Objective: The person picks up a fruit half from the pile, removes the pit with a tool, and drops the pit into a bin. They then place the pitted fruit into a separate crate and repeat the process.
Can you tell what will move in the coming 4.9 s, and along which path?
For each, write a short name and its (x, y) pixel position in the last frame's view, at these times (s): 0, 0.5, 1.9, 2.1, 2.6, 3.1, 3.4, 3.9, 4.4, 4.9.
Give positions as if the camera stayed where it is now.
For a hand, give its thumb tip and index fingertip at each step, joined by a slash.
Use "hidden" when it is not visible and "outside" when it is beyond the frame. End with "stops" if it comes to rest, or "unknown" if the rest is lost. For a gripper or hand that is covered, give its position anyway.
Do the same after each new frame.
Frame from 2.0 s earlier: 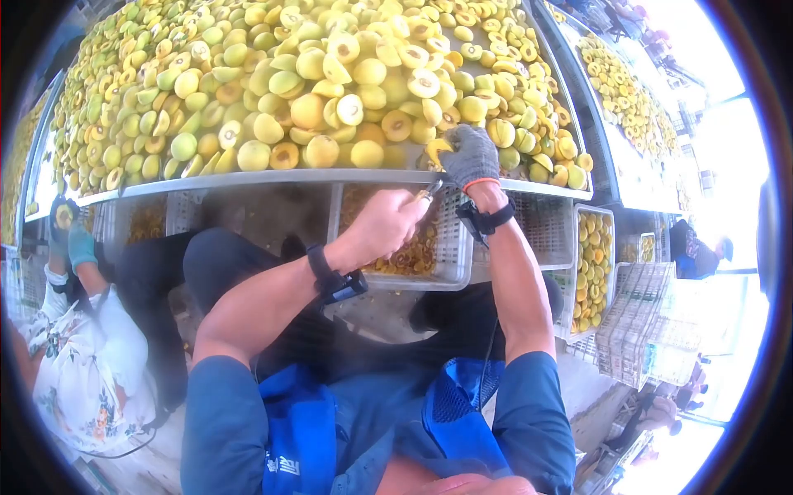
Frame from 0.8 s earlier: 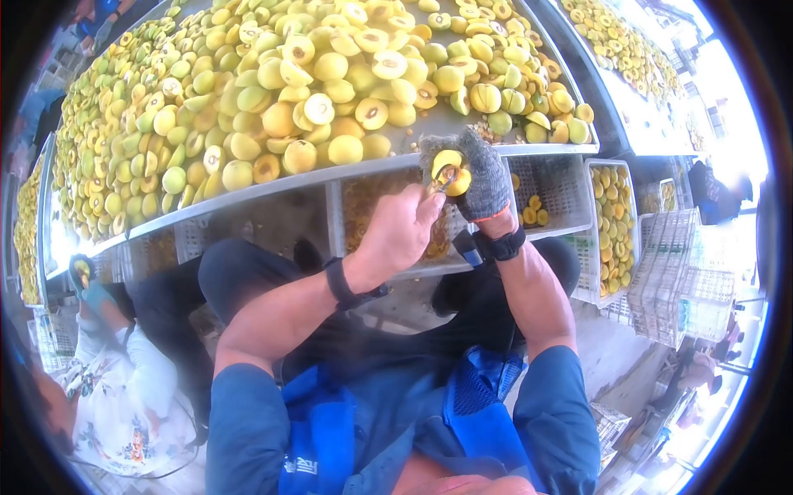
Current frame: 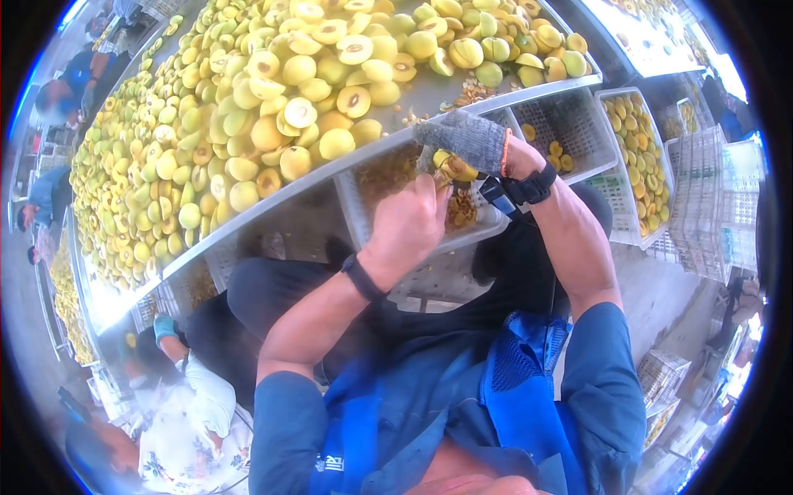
wooden-handled pitting tool: (440, 181) (432, 169) (438, 182) (422, 162) (442, 190) (438, 182) (437, 174) (436, 174) (435, 178) (420, 183)
yellow peach half: (455, 165) (446, 152) (452, 170) (440, 152) (451, 161) (448, 165) (442, 160) (443, 154) (437, 147) (485, 119)
left hand: (447, 193)/(430, 193) (439, 181)/(424, 181) (445, 188)/(427, 207) (430, 168)/(426, 199) (442, 178)/(446, 213) (446, 186)/(443, 219) (435, 180)/(436, 216) (437, 179)/(440, 216) (430, 175)/(443, 217) (420, 192)/(415, 216)
right hand: (438, 158)/(416, 134) (440, 146)/(423, 112) (433, 161)/(404, 127) (437, 153)/(431, 117) (448, 161)/(443, 129) (441, 174)/(432, 136) (437, 160)/(436, 129) (433, 156)/(434, 124) (428, 147)/(429, 115) (493, 101)/(488, 84)

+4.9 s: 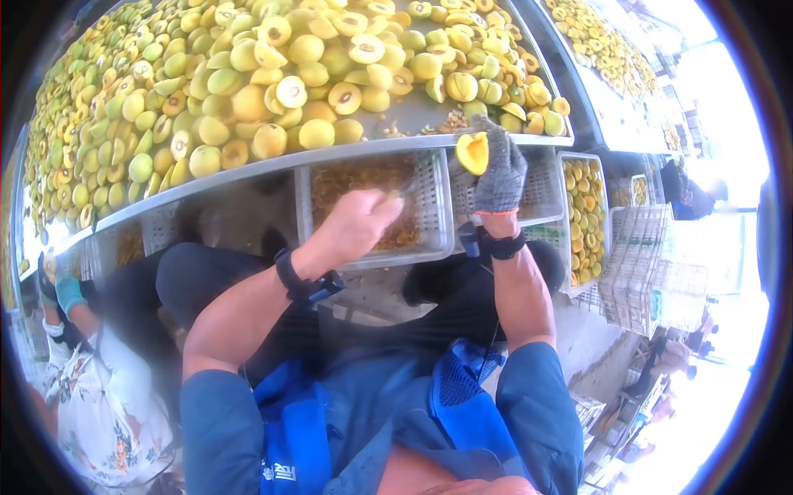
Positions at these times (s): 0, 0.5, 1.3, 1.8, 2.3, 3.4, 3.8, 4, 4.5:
wooden-handled pitting tool: (399, 194) (412, 225) (381, 239) (379, 230) (383, 169) (402, 177) stops
yellow peach half: (344, 98) (344, 98) (347, 106) (364, 99) (405, 145) (409, 154) stops
left hand: (397, 202)/(385, 224) (408, 246)/(395, 235) (367, 252)/(364, 247) (373, 240)/(366, 235) (385, 183)/(381, 202) (408, 190)/(396, 204) (409, 192)/(394, 204) (412, 195)/(400, 208) (414, 190)/(403, 209)
right hand: (487, 138)/(485, 122) (445, 131)/(439, 111) (348, 113)/(336, 98) (356, 112)/(361, 84) (402, 164)/(402, 120) (422, 142)/(416, 131) (423, 142)/(415, 130) (419, 143)/(412, 132) (417, 150)/(412, 134)

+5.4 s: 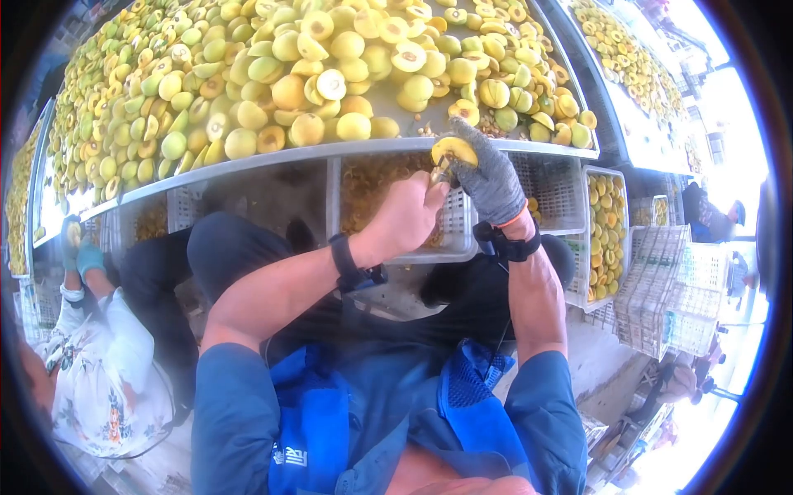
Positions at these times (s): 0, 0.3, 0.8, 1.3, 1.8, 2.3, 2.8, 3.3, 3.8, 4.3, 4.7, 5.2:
wooden-handled pitting tool: (440, 174) (439, 174) (437, 171) (438, 178) (433, 177) (447, 187) (465, 189) (462, 210) (452, 209) (453, 203) (434, 193) (425, 191)
yellow peach half: (454, 153) (450, 154) (449, 151) (448, 156) (447, 158) (454, 163) (462, 164) (472, 181) (468, 183) (467, 176) (486, 175) (545, 197)
left hand: (444, 188)/(430, 198) (445, 184)/(429, 195) (444, 178)/(437, 203) (442, 186)/(430, 200) (435, 191)/(427, 195) (452, 192)/(440, 210) (468, 191)/(456, 212) (466, 199)/(455, 223) (456, 199)/(444, 226) (454, 193)/(447, 223) (437, 201)/(419, 215) (433, 199)/(404, 196)
right hand: (455, 164)/(453, 122) (450, 162)/(452, 122) (448, 161)/(451, 119) (448, 167)/(448, 128) (444, 171)/(442, 130) (447, 173)/(443, 138) (452, 179)/(451, 145) (461, 195)/(454, 159) (467, 193)/(458, 161) (463, 187)/(460, 156) (477, 181)/(480, 157) (555, 171)/(569, 158)

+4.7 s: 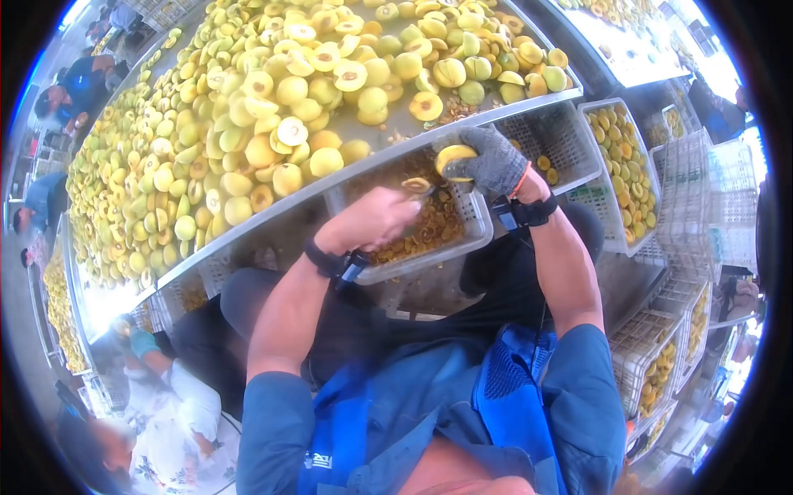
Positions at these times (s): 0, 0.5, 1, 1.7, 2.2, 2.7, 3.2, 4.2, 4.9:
wooden-handled pitting tool: (413, 198) (407, 197) (397, 195) (381, 162) (388, 160) (395, 161) (406, 172) (413, 209) (402, 192)
yellow peach half: (455, 162) (537, 157) hidden hidden hidden hidden hidden hidden hidden
yellow peach half: (425, 106) (425, 106) (419, 112) (396, 130) (397, 135) (402, 141) (405, 151) (522, 157) hidden
left hand: (417, 204)/(406, 222) (416, 202)/(390, 208) (407, 204)/(383, 212) (386, 170)/(391, 195) (394, 163)/(397, 181) (398, 164)/(401, 189) (407, 173)/(410, 206) (418, 221)/(399, 218) (408, 201)/(391, 207)
right hand: (448, 171)/(444, 146) (537, 127)/(547, 108) (422, 113)/(425, 94) (397, 143)/(392, 120) (398, 147)/(402, 117) (404, 147)/(401, 121) (410, 156)/(399, 135) (498, 104)/(498, 82) (409, 96)/(410, 77)

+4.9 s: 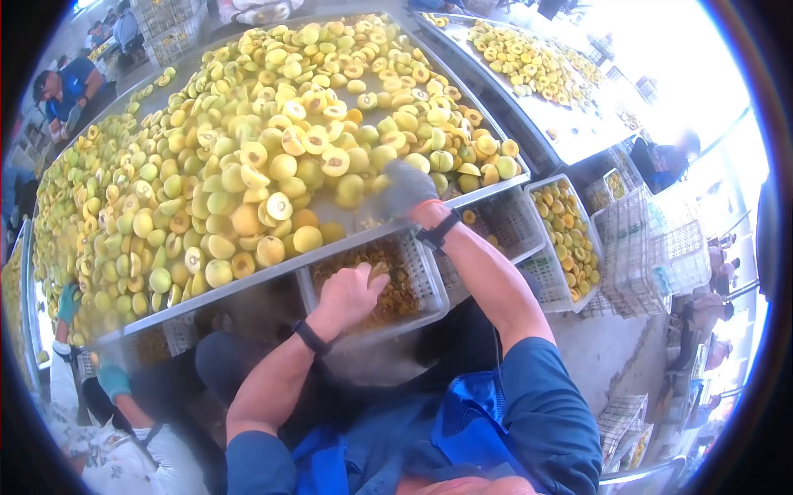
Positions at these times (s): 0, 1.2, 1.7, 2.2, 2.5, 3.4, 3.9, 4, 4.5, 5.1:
wooden-handled pitting tool: (378, 270) (378, 236) (386, 243) (390, 244) (395, 252) (389, 250) (384, 236) (385, 235) (389, 245) (393, 247)
greenish-yellow peach half: (382, 184) (384, 220) (391, 230) (394, 231) (400, 239) (395, 236) (390, 220) (391, 218) (398, 229) (400, 232)
left hand: (384, 278)/(367, 283) (382, 247)/(375, 255) (389, 256)/(379, 266) (393, 256)/(381, 266) (391, 264)/(380, 269) (386, 264)/(372, 267) (390, 243)/(386, 259) (390, 241)/(395, 263) (393, 254)/(378, 268) (397, 253)/(393, 278)
right hand: (385, 186)/(387, 168) (389, 235)/(388, 196) (397, 239)/(391, 204) (400, 238)/(391, 207) (406, 243)/(393, 215) (399, 240)/(390, 207) (397, 230)/(398, 197) (397, 230)/(399, 196) (404, 238)/(395, 206) (406, 240)/(400, 209)

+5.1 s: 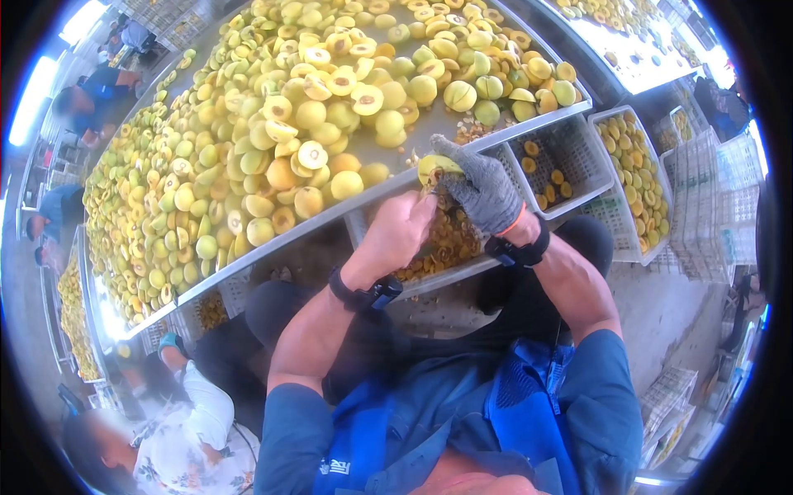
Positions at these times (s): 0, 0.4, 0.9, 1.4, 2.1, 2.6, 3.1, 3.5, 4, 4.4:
wooden-handled pitting tool: (430, 188) (432, 177) (437, 187) (442, 205) (432, 198) (430, 203) (432, 203) (428, 205) stops
greenish-yellow peach half: (437, 170) (436, 158) (441, 170) (450, 183) (437, 177) (432, 174) (430, 173) (432, 172) (438, 179) (431, 174)
left hand: (434, 195)/(433, 224) (427, 181)/(435, 217) (443, 195)/(446, 224) (444, 201)/(444, 235) (433, 198)/(435, 230) (426, 195)/(430, 229) (429, 200)/(424, 232) (421, 192)/(436, 221) (425, 201)/(436, 232) (421, 200)/(436, 228)
right hand: (446, 179)/(434, 143) (447, 173)/(445, 132) (450, 178)/(438, 145) (458, 187)/(436, 160) (446, 185)/(429, 155) (441, 182)/(428, 149) (437, 184)/(424, 151) (438, 181)/(429, 148) (447, 192)/(434, 159) (440, 186)/(434, 155)

